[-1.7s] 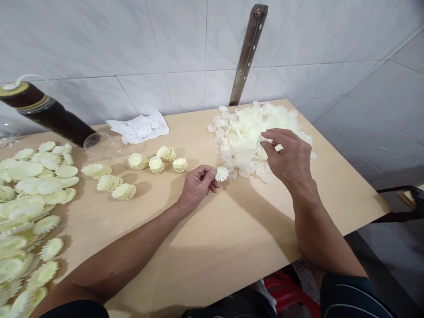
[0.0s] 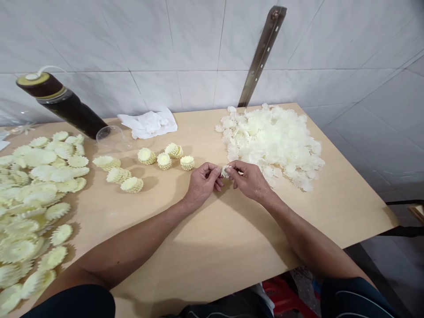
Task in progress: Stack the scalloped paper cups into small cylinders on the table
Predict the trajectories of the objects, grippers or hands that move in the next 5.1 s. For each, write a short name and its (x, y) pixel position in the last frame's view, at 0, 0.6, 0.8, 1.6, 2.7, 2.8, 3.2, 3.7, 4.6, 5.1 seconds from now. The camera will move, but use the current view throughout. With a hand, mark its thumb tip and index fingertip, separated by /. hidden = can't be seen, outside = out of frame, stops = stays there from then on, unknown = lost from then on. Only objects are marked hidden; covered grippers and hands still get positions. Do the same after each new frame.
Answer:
right hand: (226, 169)/(227, 175) (227, 167)/(229, 176) (228, 166)/(229, 176) (228, 165)/(229, 168) (230, 172)/(232, 163) (225, 173)/(227, 169) (228, 169)/(230, 176) (231, 170)/(227, 177) (226, 168)/(228, 170) (232, 162)/(232, 168)

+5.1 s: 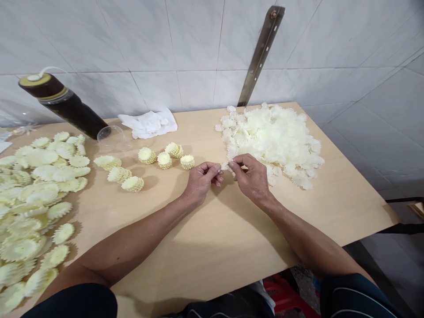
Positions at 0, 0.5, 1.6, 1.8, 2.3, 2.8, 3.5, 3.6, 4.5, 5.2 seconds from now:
right hand: (232, 161)/(232, 166) (243, 153)/(248, 154) (241, 161)/(244, 158) (242, 163)/(249, 164) (226, 170)/(227, 168) (233, 167)/(228, 172) (233, 170)/(224, 167) (233, 170)/(226, 163) (229, 168)/(228, 172) (233, 163)/(232, 168)

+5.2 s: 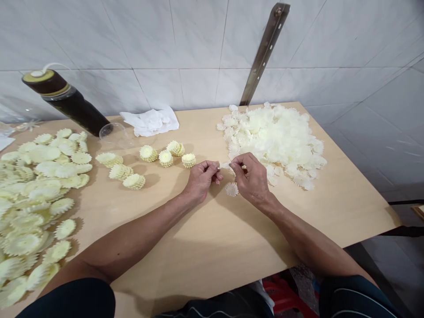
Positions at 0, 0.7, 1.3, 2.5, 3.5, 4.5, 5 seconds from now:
single translucent scalloped cup: (232, 189) (232, 189) (232, 189) (232, 189) (238, 181) hidden hidden
left hand: (224, 161)/(219, 170) (224, 162)/(221, 165) (230, 168)/(224, 166) (235, 181)/(233, 173) (234, 183)/(235, 177) (241, 194)/(240, 195) (242, 203)/(242, 205)
right hand: (235, 162)/(234, 167) (241, 159)/(244, 159) (230, 169)/(229, 161) (271, 149)/(272, 150) (241, 172)/(239, 171) (277, 154)/(275, 149) (188, 164)/(183, 152)

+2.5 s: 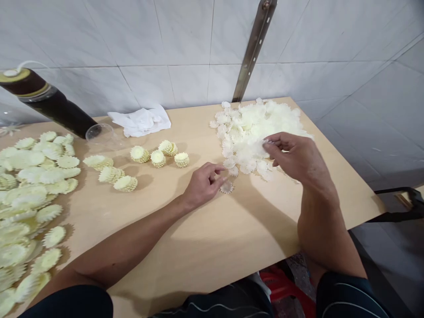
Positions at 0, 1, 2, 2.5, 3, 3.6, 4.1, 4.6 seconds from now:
cylindrical stack of yellow scalloped cups: (182, 160) (182, 160) (182, 160) (182, 160) (180, 168) stops
short stack of yellow scalloped cups: hidden hidden hidden hidden hidden (196, 154) (224, 162) (224, 170)
single translucent scalloped cup: (227, 187) (231, 179) hidden hidden hidden hidden hidden hidden
left hand: (228, 179)/(226, 171) (228, 181)/(229, 175) (234, 191)/(234, 192) (236, 200)/(236, 202) (235, 199)/(239, 200) (234, 195)/(233, 199) (231, 183)/(228, 186) (223, 166)/(221, 170)
right hand: (262, 145)/(263, 146) (234, 170)/(232, 169) (269, 150)/(267, 145) (180, 164)/(175, 151) (179, 172)/(171, 163) (191, 159)/(189, 152) (222, 166)/(221, 159) (223, 171)/(221, 156)

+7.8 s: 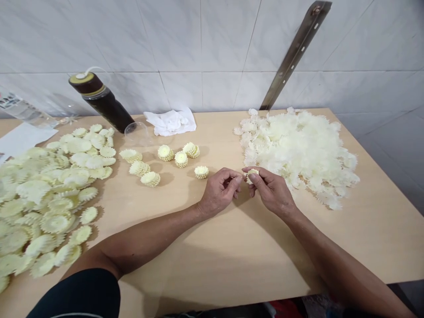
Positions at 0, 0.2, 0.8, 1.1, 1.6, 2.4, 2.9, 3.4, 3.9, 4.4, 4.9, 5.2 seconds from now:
short stack of yellow scalloped cups: (252, 176) (256, 180) (246, 180) (249, 180) (255, 179) (239, 174) (246, 181) (248, 179) (251, 180) (260, 172) (263, 171) (268, 175)
left hand: (242, 177)/(242, 181) (242, 177)/(240, 179) (251, 187)/(252, 172) (248, 186)/(251, 179) (243, 183)/(244, 173) (242, 174)/(239, 173) (249, 178)/(249, 179) (249, 177)/(245, 180) stops
right hand: (251, 174)/(243, 173) (252, 170)/(249, 182) (251, 176)/(247, 187) (250, 180)/(245, 189) (252, 173)/(248, 184) (244, 182)/(239, 175) (247, 186)/(243, 173) (249, 182)/(243, 175) (254, 180)/(245, 174) (260, 167)/(253, 166) (259, 177)/(251, 166) (270, 167)/(261, 178)

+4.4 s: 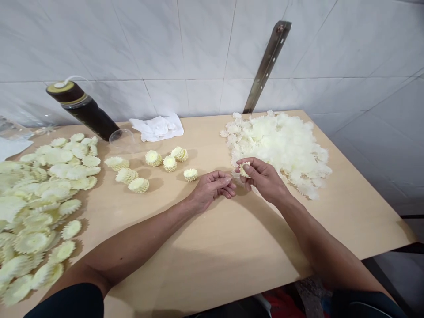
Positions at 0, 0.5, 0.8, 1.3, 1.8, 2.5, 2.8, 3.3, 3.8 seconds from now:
short stack of yellow scalloped cups: (244, 170) (247, 169) (251, 172) hidden hidden (243, 181) (237, 181) (235, 178) (236, 177)
right hand: (244, 166)/(238, 165) (244, 175)/(236, 165) (252, 165)/(246, 176) (249, 165)/(253, 178) (248, 164)/(246, 168) (242, 171)/(239, 175) (237, 171)/(236, 176) (231, 180)/(239, 180) (234, 175)/(236, 182)

